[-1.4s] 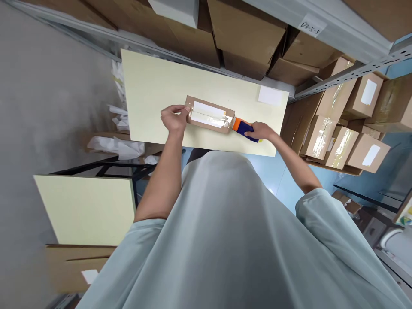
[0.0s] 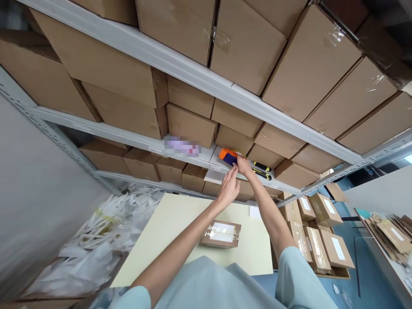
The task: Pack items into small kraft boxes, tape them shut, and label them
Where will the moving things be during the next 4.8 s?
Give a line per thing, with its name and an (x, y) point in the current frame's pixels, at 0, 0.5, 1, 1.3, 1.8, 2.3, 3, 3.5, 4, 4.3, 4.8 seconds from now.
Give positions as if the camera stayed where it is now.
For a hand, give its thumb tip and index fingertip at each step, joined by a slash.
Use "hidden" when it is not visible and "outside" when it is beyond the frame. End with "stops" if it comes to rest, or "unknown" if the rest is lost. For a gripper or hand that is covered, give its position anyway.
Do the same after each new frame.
small kraft box: (221, 233) (221, 233) (228, 233) (225, 230) (202, 230) (203, 227) stops
orange and blue tape dispenser: (229, 157) (233, 161) (233, 161) (233, 161) (233, 161) (231, 160) (230, 212) (232, 252) (240, 257) (241, 260) (250, 260)
left hand: (238, 182)/(239, 168) (200, 231)/(198, 225) (220, 234)/(213, 235) (207, 233)/(210, 230) (179, 240)/(185, 233) (208, 185)/(214, 178) (221, 244)/(220, 237) (231, 269)/(230, 264) (236, 258)/(231, 253) (239, 260)/(236, 263) (215, 270)/(215, 273)
right hand: (235, 164)/(235, 157) (242, 220)/(248, 212) (235, 235)/(241, 237) (236, 234)/(237, 238) (215, 248)/(213, 241) (233, 167)/(236, 160) (229, 220)/(226, 215) (232, 265)/(227, 263) (243, 275)/(239, 262) (247, 277)/(241, 265) (253, 275)/(256, 269)

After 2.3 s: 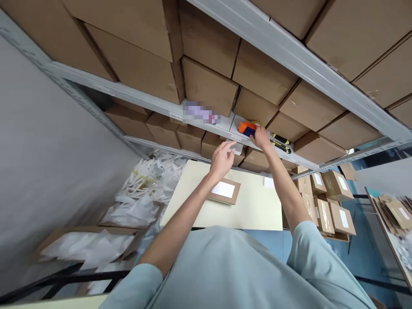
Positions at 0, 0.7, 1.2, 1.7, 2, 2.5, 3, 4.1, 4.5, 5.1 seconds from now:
small kraft box: (223, 191) (223, 191) (223, 191) (223, 191) (223, 191) (223, 191) (223, 191) (225, 183) (230, 185) (233, 191)
orange and blue tape dispenser: (249, 130) (249, 178) (250, 210) (256, 214) (258, 216) (263, 217) (256, 204) (248, 209) (261, 203) (244, 199)
left hand: (231, 151)/(236, 145) (242, 203)/(240, 198) (250, 222)/(248, 218) (256, 215)/(251, 210) (259, 217)/(256, 218) (238, 221)/(238, 223) (221, 203)/(221, 205) (229, 191)/(217, 189) (233, 193)/(222, 188) (228, 199)/(221, 189)
right hand: (252, 137)/(255, 129) (249, 185)/(245, 181) (251, 219)/(245, 218) (261, 227)/(256, 218) (264, 229)/(257, 220) (267, 228)/(269, 224) (255, 212)/(256, 207) (248, 216)/(249, 214) (259, 208)/(260, 207) (248, 204)/(244, 204)

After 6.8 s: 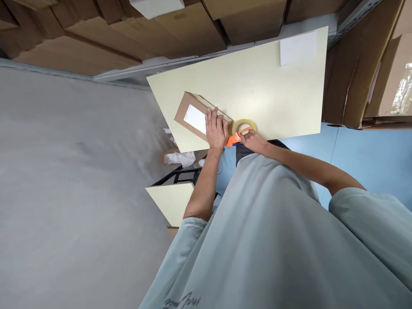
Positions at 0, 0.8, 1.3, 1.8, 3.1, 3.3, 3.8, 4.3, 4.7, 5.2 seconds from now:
small kraft box: (201, 118) (202, 118) (188, 122) (155, 140) (203, 117) (202, 117) (205, 119) (218, 109) (219, 110) (221, 94)
orange and blue tape dispenser: (241, 133) (247, 99) (239, 74) hidden hidden hidden outside stops
right hand: (246, 140)/(243, 137) (245, 113)/(246, 107) (226, 82)/(238, 76) unknown

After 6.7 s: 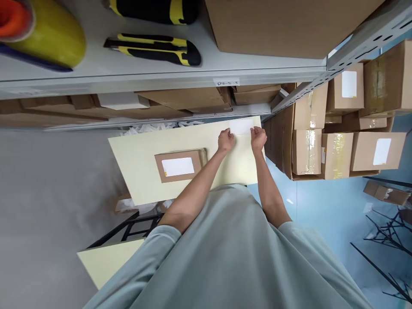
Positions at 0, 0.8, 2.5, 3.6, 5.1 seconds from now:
white adhesive label: (241, 126) (243, 129) (218, 131) (220, 132) outside
left hand: (232, 135)/(234, 133) (235, 129)/(236, 131) (213, 126)/(211, 133) (215, 129)/(214, 135) outside/(45, 271)
right hand: (252, 129)/(252, 128) (250, 126)/(250, 124) (235, 136)/(230, 120) (235, 135)/(230, 120) (50, 283)/(115, 244)

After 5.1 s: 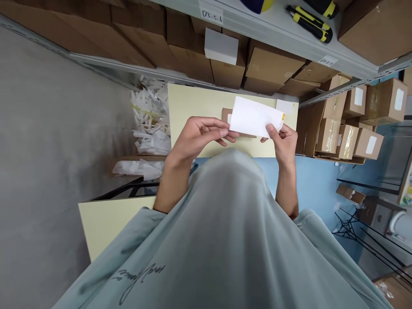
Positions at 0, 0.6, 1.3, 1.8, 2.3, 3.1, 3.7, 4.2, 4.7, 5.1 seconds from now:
white adhesive label: (256, 118) (222, 120) (239, 118) (272, 122) (249, 126) (268, 113) (280, 118) (283, 121) (282, 123) (280, 124)
left hand: (233, 132)/(227, 132) (224, 129)/(217, 130) (237, 126)/(231, 127) (139, 100)/(135, 111) (134, 72)/(128, 87) (239, 107)/(235, 113) (263, 116)/(259, 116) (272, 121)/(268, 119) (274, 126)/(264, 115) (271, 129)/(262, 113)
right hand: (266, 123)/(263, 130) (241, 123)/(247, 124) (247, 118)/(249, 125) (280, 120)/(280, 128) (261, 134)/(262, 138) (277, 114)/(275, 121) (290, 118)/(284, 124) (293, 122)/(287, 127) (293, 123)/(287, 128) (291, 123)/(284, 129)

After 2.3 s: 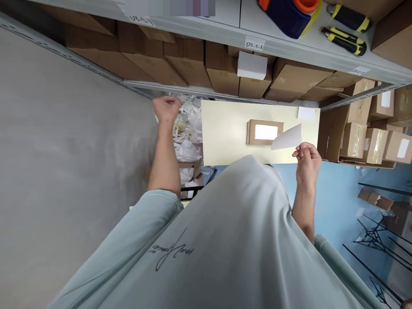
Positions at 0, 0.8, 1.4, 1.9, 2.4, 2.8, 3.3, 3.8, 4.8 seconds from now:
white adhesive label: (288, 137) (305, 125) (315, 128) (318, 131) (319, 133) (316, 134) (313, 132) stops
left hand: (190, 97)/(182, 108) (287, 123)/(280, 128) (308, 130)/(302, 130) (317, 134)/(311, 132) (320, 139)/(307, 128) (317, 142)/(305, 127) (312, 136)/(299, 121) (309, 134)/(298, 118) (305, 137)/(296, 117)
right hand: (301, 145)/(300, 148) (315, 126)/(310, 131) (326, 129)/(319, 134) (330, 132)/(322, 136) (331, 133)/(322, 137) (329, 134)/(320, 138) (325, 132)/(316, 137) stops

